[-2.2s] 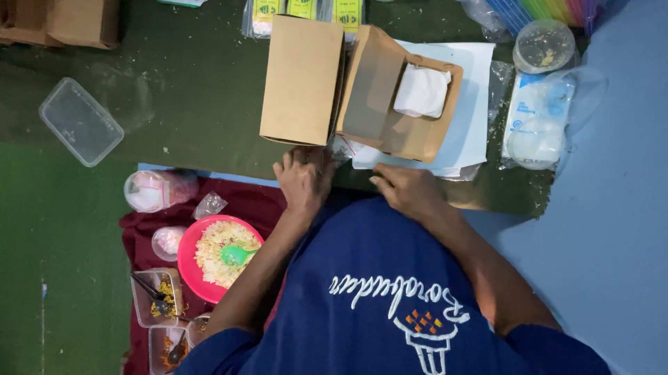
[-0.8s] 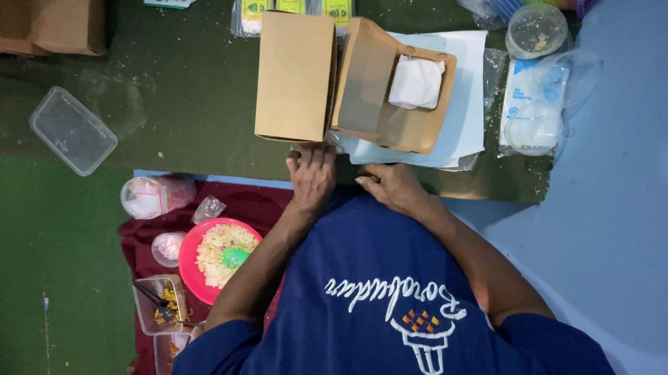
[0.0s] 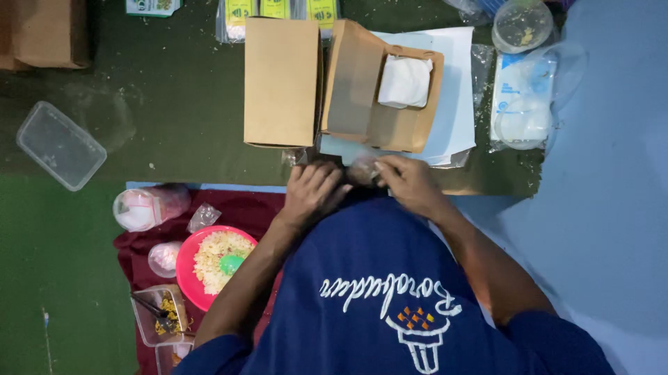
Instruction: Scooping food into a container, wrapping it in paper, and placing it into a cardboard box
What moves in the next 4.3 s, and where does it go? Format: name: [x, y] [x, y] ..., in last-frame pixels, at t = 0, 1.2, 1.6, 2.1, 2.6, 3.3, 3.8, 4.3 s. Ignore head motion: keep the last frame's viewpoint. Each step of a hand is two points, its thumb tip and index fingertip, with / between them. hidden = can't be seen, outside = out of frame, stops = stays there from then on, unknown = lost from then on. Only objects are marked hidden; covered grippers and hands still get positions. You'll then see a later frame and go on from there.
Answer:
small clear food sachet: [363, 170] [401, 124] [405, 123] [405, 120] [402, 121] [402, 121] hidden hidden
small clear food sachet: [295, 157] [293, 159] [303, 159] [308, 164] [321, 167] [357, 171] [391, 119] [391, 118]
left hand: [349, 183]/[342, 171] [284, 150]/[280, 159] [292, 150]/[288, 153] [296, 159]/[294, 156] [311, 173]/[311, 166] [342, 178]/[341, 167] [337, 177]/[337, 166] [352, 155]/[333, 169]
right hand: [379, 165]/[372, 161] [417, 124]/[419, 110] [413, 131]/[413, 117] [399, 134]/[397, 123] [355, 168]/[354, 151] [370, 168]/[365, 161] [408, 118]/[405, 104] [394, 129]/[396, 119]

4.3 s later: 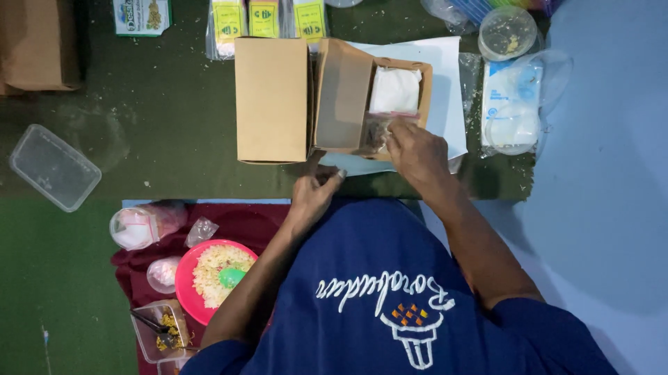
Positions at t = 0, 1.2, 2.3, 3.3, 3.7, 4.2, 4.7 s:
small brown cardboard box: [373, 99] [395, 105] [394, 110] [387, 122] [387, 161] [346, 194] [292, 194]
left hand: [347, 168]/[328, 182] [368, 163]/[364, 145] [372, 146]/[357, 126] [390, 148]/[366, 130] [378, 182]/[370, 174] [348, 215]/[341, 213] [289, 211]/[290, 213]
right hand: [387, 140]/[389, 130] [429, 74]/[426, 57] [420, 96]/[426, 74] [413, 123]/[417, 98] [406, 160]/[399, 131] [356, 185]/[343, 163] [301, 181]/[297, 165]

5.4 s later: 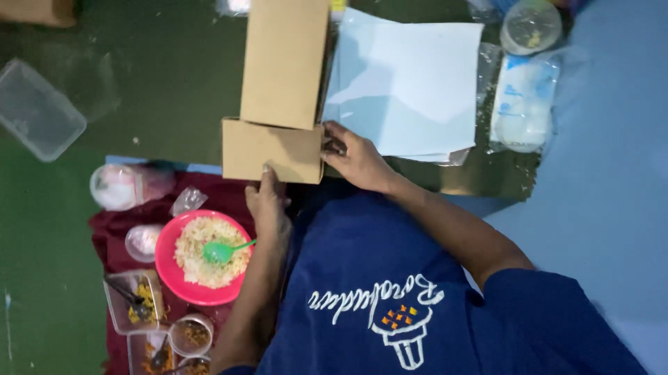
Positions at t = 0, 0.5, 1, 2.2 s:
round clear plastic lid: [559, 76] [559, 76] [572, 68] [474, 48]
left hand: [269, 164]/[267, 176] [285, 167]/[298, 176] [292, 167]/[305, 177] [315, 206]/[312, 203]
right hand: [317, 154]/[319, 122] [512, 81]/[538, 66] [545, 71]/[541, 87] [414, 117]/[415, 105]

